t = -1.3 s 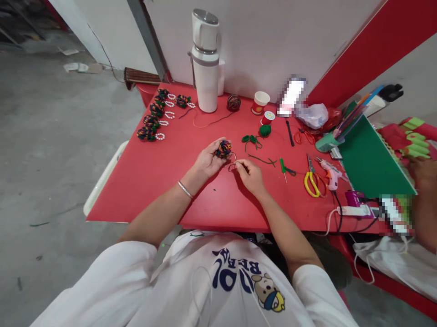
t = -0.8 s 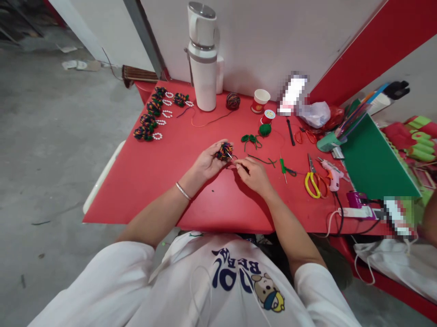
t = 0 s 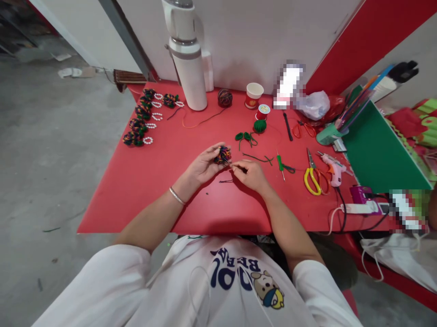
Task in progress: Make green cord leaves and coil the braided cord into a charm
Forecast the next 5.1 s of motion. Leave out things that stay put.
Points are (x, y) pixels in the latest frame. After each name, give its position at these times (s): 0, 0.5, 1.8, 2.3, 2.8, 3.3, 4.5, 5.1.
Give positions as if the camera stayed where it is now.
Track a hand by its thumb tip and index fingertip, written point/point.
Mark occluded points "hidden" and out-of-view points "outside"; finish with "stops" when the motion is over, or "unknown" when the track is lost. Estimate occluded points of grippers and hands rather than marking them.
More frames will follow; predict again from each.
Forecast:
left hand: (220, 151)/(222, 144) (218, 149)/(222, 144) (220, 150)/(225, 147) (224, 154)/(228, 151) (225, 159)/(229, 151) (225, 161)/(229, 151) (221, 162)/(231, 148) (222, 163)/(232, 150)
right hand: (233, 168)/(228, 169) (235, 168)/(230, 170) (240, 166)/(236, 168) stops

